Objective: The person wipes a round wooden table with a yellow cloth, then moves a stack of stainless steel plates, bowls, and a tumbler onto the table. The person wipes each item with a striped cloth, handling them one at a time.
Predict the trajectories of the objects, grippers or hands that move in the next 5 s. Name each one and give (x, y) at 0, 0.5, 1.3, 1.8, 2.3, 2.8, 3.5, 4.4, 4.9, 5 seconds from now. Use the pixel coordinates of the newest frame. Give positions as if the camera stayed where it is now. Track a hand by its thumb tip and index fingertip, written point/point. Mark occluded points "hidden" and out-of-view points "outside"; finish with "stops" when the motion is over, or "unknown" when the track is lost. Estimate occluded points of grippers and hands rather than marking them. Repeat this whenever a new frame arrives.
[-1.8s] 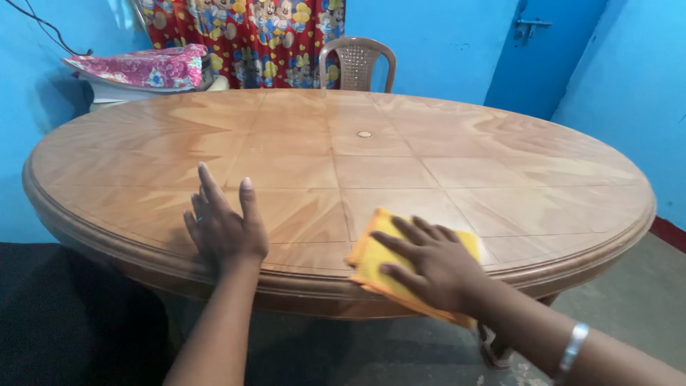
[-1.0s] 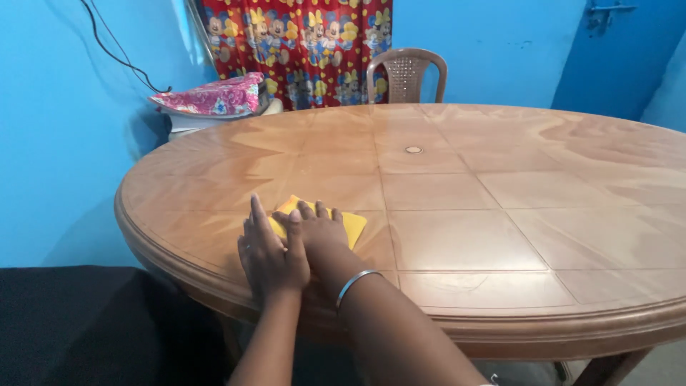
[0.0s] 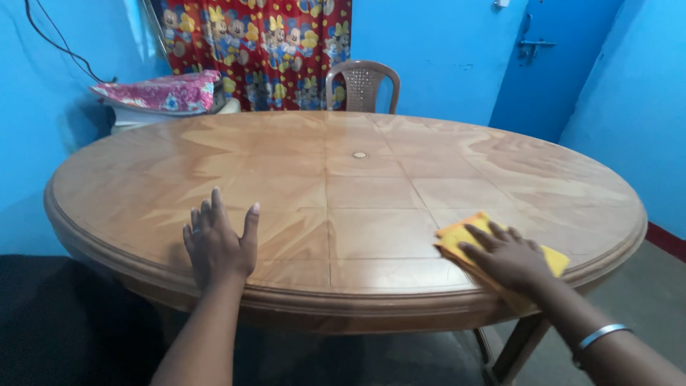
yellow cloth: (498, 257) (308, 286) (519, 247) (375, 228) (242, 198) (223, 194) (204, 177) (274, 193) (312, 201) (403, 191)
left hand: (257, 208)/(211, 188) (253, 210)/(213, 194) (258, 210)/(214, 200) (256, 202)/(211, 193) (252, 194)/(209, 182) (234, 175)/(186, 164) (230, 167)/(179, 161) (246, 177)/(202, 168) (256, 189)/(221, 181) (254, 193)/(222, 186)
right hand: (462, 247)/(472, 225) (271, 304)/(274, 261) (494, 234)/(503, 215) (353, 219)/(363, 198) (224, 219)/(224, 185) (209, 205)/(202, 177) (176, 187)/(182, 162) unknown

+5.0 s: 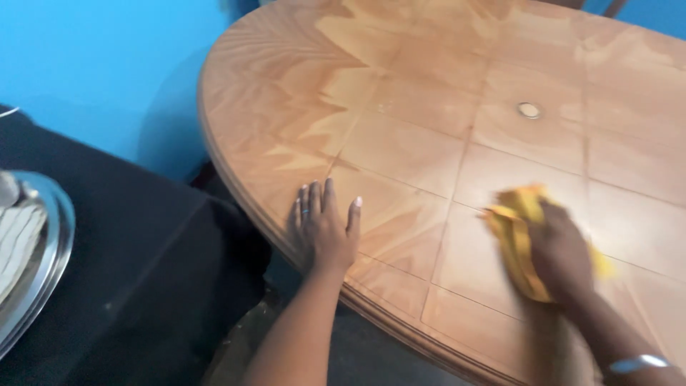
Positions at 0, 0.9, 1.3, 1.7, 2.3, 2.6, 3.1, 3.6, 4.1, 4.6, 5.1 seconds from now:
yellow cloth: (541, 242) (675, 355) (589, 241) (352, 198) (520, 144) (308, 167) (277, 134) (263, 68) (251, 54) (236, 76) (263, 86)
left hand: (357, 203)/(327, 180) (363, 211)/(342, 182) (364, 207)/(337, 178) (337, 195)/(313, 173) (323, 194)/(281, 184) (318, 191)/(281, 176) (290, 161)/(251, 141) (226, 104)/(193, 86) (221, 104)/(192, 90) (225, 100)/(187, 89) (224, 99)/(198, 82)
right hand: (531, 221)/(541, 204) (665, 327)/outside (579, 224)/(590, 221) (344, 191)/(345, 167) (503, 136)/(512, 134) (296, 171)/(298, 144) (249, 133)/(258, 104) (240, 66)/(251, 44) (230, 61)/(229, 41) (213, 84)/(211, 61) (245, 94)/(242, 66)

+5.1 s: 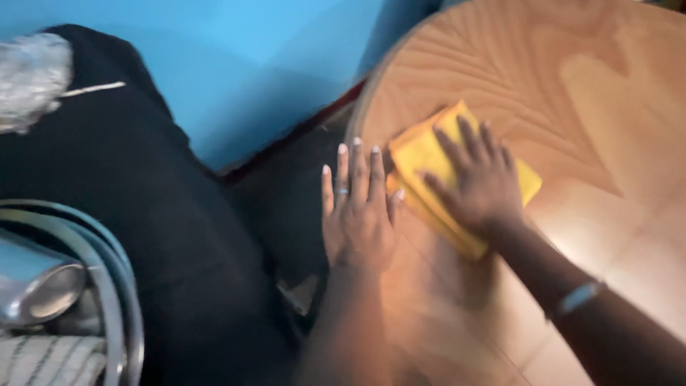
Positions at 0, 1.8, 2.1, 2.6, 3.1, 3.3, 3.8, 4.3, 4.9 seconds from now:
yellow cloth: (461, 177) (648, 93) (437, 143) (679, 147) (491, 199) (617, 228) (442, 254) (537, 329) outside
left hand: (401, 190)/(377, 147) (428, 216)/(420, 157) (432, 211)/(418, 153) (430, 203)/(415, 148) (426, 200)/(412, 151) (427, 199)/(415, 150) (422, 197)/(413, 150) (426, 194)/(415, 149) (425, 202)/(426, 153)
right hand: (428, 177)/(444, 127) (639, 80)/(660, 63) (413, 149)/(420, 114) (660, 115)/outside (470, 188)/(487, 152) (593, 196)/(625, 172) (405, 242)/(445, 206) (488, 293)/(559, 267) (600, 355)/(677, 355)

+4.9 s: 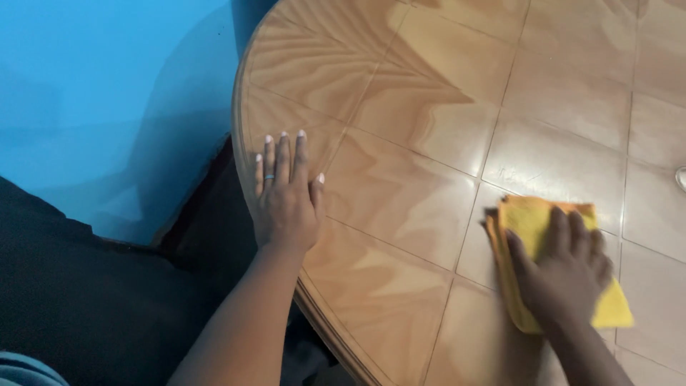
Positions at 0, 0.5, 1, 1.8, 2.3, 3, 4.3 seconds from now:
yellow cloth: (555, 264) (377, 155) (669, 267) (645, 385) outside outside outside
left hand: (321, 178)/(301, 134) (322, 177)/(302, 134) (323, 172)/(304, 128) (465, 309)/(451, 259) (670, 383)/(649, 321) outside/(669, 307) outside
right hand: (510, 238)/(563, 210) (341, 147)/(364, 106) (627, 226)/(666, 222) (627, 360)/(668, 332) outside outside outside/(376, 364)

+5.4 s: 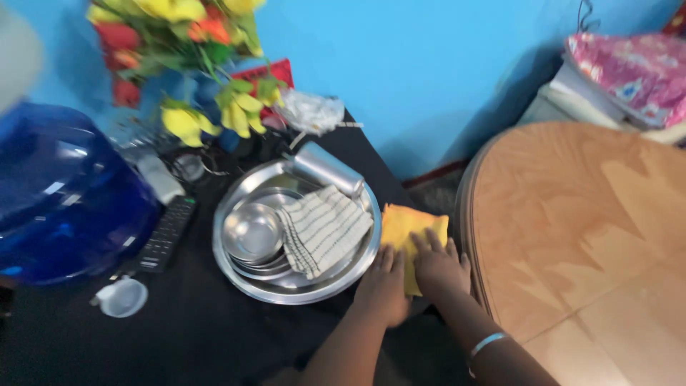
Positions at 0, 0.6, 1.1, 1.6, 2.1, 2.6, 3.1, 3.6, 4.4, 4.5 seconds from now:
yellow cloth: (414, 244) (427, 269) stops
stack of steel plates, bowls and tumbler: (296, 231) (296, 231) (296, 231) (296, 231) (296, 231) (310, 232) (321, 236) (321, 241) (347, 245) (367, 247)
left hand: (406, 296)/(398, 249) (382, 333)/(362, 251) (278, 362)/(232, 246) (179, 195)/(146, 122) (210, 180)/(189, 136) (248, 214)/(244, 196) (246, 233)/(236, 226) (245, 234)/(231, 234) (269, 207)/(255, 200) (291, 199)/(277, 192)
right hand: (417, 258)/(414, 233) (443, 284)/(421, 248) (489, 255)/(459, 217) (384, 171)/(372, 154) (359, 176)/(354, 168) (375, 219)/(377, 203) (389, 213)/(395, 205) (383, 209)/(391, 220) (426, 229)/(438, 249) (458, 236)/(473, 262)

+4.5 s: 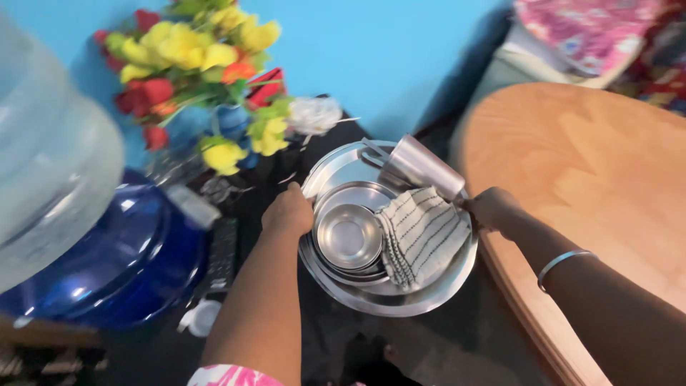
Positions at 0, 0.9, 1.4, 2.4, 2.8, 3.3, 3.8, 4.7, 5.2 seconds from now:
stack of steel plates, bowls and tumbler: (387, 227) outside outside outside outside outside stops
white striped cloth: (421, 237) (421, 237) (421, 237) (421, 237) (421, 237) (421, 237) outside outside outside
left hand: (313, 199)/(297, 194) (658, 264)/(628, 247) outside outside outside/(681, 236) outside outside outside outside
right hand: (459, 202)/(475, 221) outside outside outside outside outside outside outside outside

